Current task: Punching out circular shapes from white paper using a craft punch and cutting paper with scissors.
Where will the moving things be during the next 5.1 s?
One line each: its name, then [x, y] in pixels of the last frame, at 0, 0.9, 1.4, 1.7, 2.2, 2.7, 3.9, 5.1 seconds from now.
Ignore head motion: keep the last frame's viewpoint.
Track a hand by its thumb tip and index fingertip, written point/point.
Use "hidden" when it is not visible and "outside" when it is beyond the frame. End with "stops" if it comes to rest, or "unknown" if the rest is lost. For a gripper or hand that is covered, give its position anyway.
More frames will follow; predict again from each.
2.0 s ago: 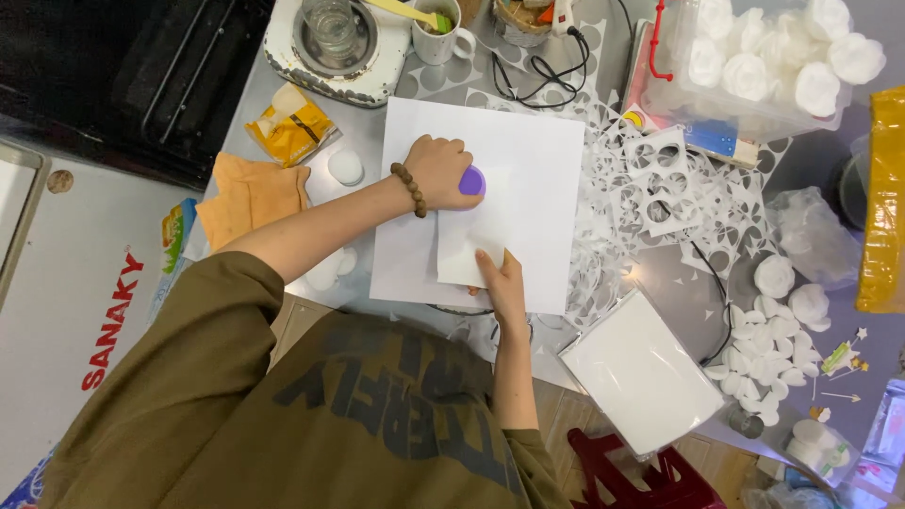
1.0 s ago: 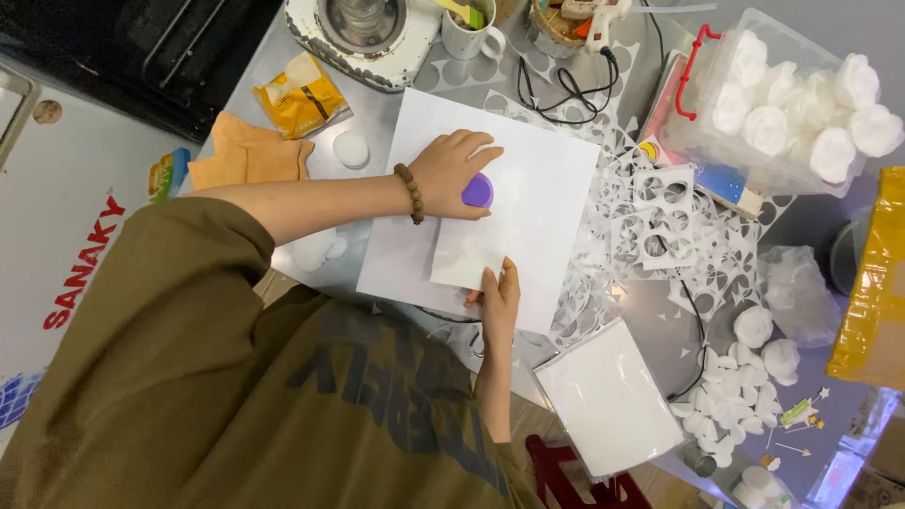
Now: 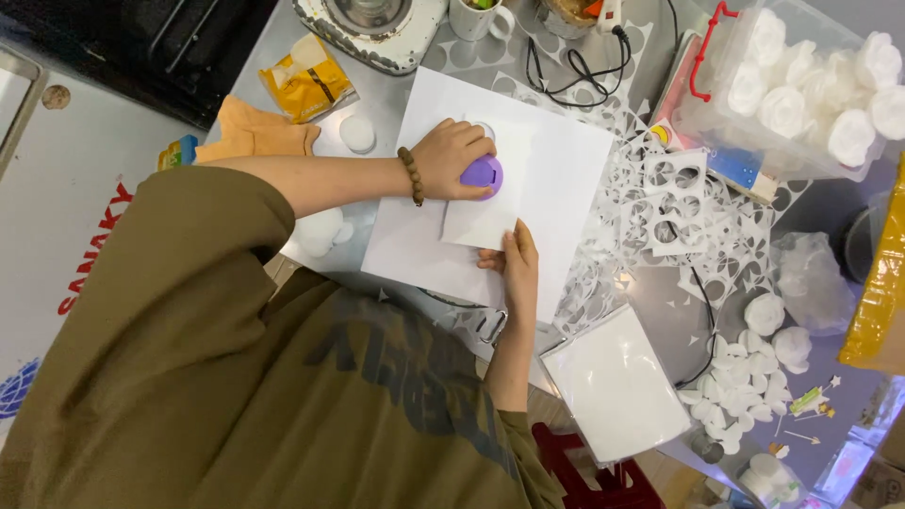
purple craft punch: [475, 174] [476, 168] [466, 184] [444, 189] [444, 189] [444, 189] [464, 181] [452, 179]
small white paper sheet: [491, 188] [493, 140] [508, 147] [543, 207] [521, 191] [525, 246] [526, 208] [529, 192]
left hand: [488, 192]/[490, 156] [491, 186]/[488, 154] [495, 197]/[499, 144] [537, 173]/[592, 155] [507, 192]/[512, 180] [494, 155]/[498, 136] [492, 149]/[490, 135] [492, 138]/[502, 129]
right hand: [508, 232]/[506, 216] [517, 195]/[522, 180] [528, 199]/[534, 182] [587, 243]/[573, 207] [508, 283]/[537, 251] [500, 277]/[504, 264] [506, 241]/[520, 229] [514, 232]/[533, 220]

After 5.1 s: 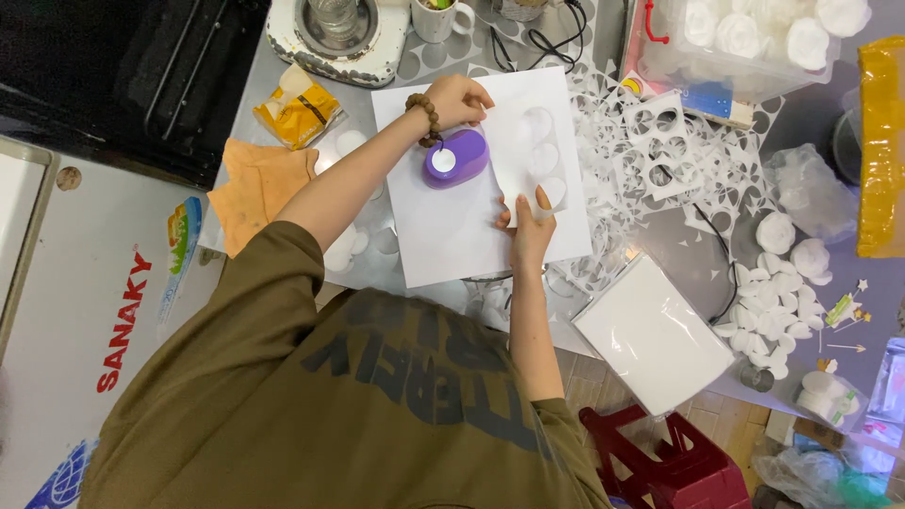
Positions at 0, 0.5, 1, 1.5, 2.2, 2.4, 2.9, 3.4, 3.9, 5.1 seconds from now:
purple craft punch: [455, 158] [455, 158] [455, 158] [471, 145] [479, 141] [480, 139] [476, 135] stops
small white paper sheet: [526, 158] [521, 154] [508, 161] [512, 170] [546, 146] [545, 145] [518, 129] [506, 120] [510, 111] [484, 89]
left hand: [481, 117]/[488, 107] [472, 120]/[480, 110] [453, 129]/[463, 119] [500, 161]/[472, 134] [497, 152]/[481, 122] [498, 150]/[483, 121] [498, 147]/[475, 101] [496, 143]/[475, 110] [494, 143]/[478, 114] [494, 145]/[477, 117]
right hand: [522, 197]/[536, 185] [519, 199]/[535, 186] [507, 205]/[520, 188] [499, 217]/[503, 201] [506, 215]/[500, 207] [517, 222]/[508, 213] [498, 192]/[496, 183] [495, 186]/[493, 180] [511, 187]/[509, 186] [497, 156]/[507, 154]

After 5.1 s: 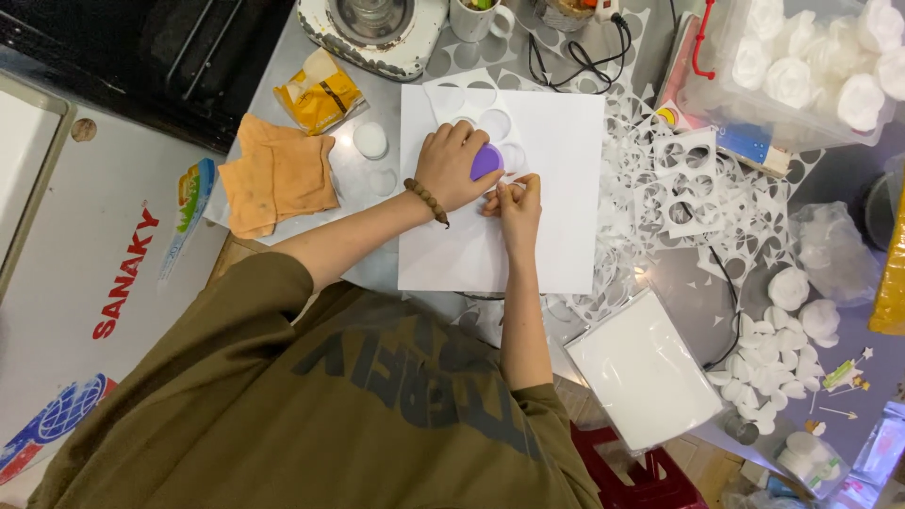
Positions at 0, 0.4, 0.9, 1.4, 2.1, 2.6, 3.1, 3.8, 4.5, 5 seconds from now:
purple craft punch: [477, 163] [478, 168] [484, 167] [486, 169] [484, 164] [478, 182] [510, 186] [486, 198] [461, 189] [504, 229]
small white paper sheet: [481, 144] [487, 126] [493, 145] [513, 168] [513, 168] [513, 168] [513, 168] [588, 212] [712, 206] hidden
stack of white paper circles: hidden hidden hidden hidden hidden hidden hidden hidden [476, 186] [495, 214]
left hand: [497, 175]/[483, 144] [481, 165]/[476, 154] [480, 152]/[486, 147] [484, 149]/[485, 147] [507, 103]/[499, 86] [479, 131]/[484, 121] [540, 154]/[532, 127] [481, 209]/[489, 180] [438, 158]/[464, 162] [499, 237]/[508, 203]
right hand: [502, 182]/[512, 182] [501, 185]/[508, 183] [505, 186]/[515, 184] [535, 191]/[538, 203] [492, 111]/[495, 82] [482, 133]/[488, 102] [568, 166]/[591, 145] [608, 237]/[612, 241] [660, 300]/[697, 294] [552, 225]/[519, 192]

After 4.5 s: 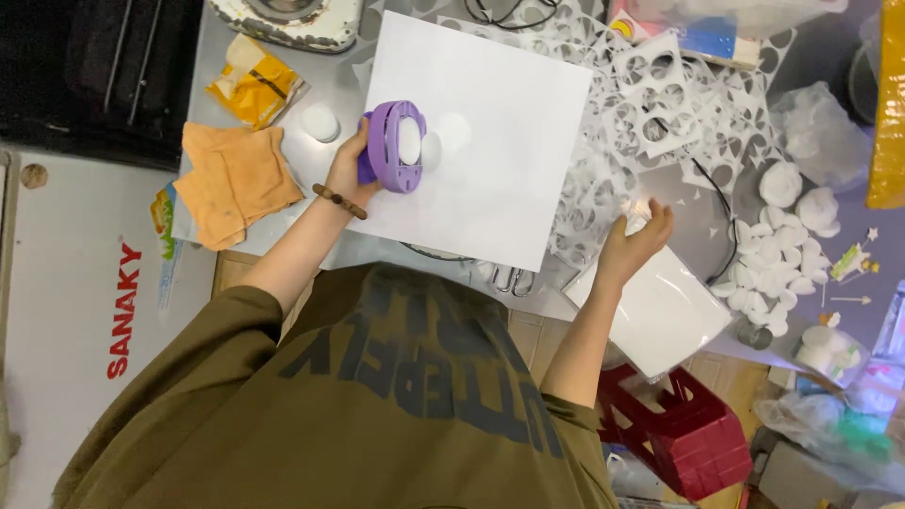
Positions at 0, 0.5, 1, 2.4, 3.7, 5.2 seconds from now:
purple craft punch: [394, 146] [440, 174] [409, 160] [482, 205] stops
large white square board: [470, 141] [470, 141] [470, 141] [470, 141] [470, 141] [431, 150]
stack of white paper circles: [409, 140] [434, 165] [459, 190] [492, 269] [258, 186] hidden
left hand: [361, 117]/[392, 118] [432, 181]/[431, 143] [369, 112]/[410, 124] [430, 169]/[436, 132] [246, 192]/[240, 167] [373, 213]/[369, 198]
right hand: [623, 221]/[657, 207] [493, 163]/[455, 137] [505, 175]/[482, 149] [518, 255]/[512, 226] [395, 254]/[385, 233] [506, 240]/[522, 223]

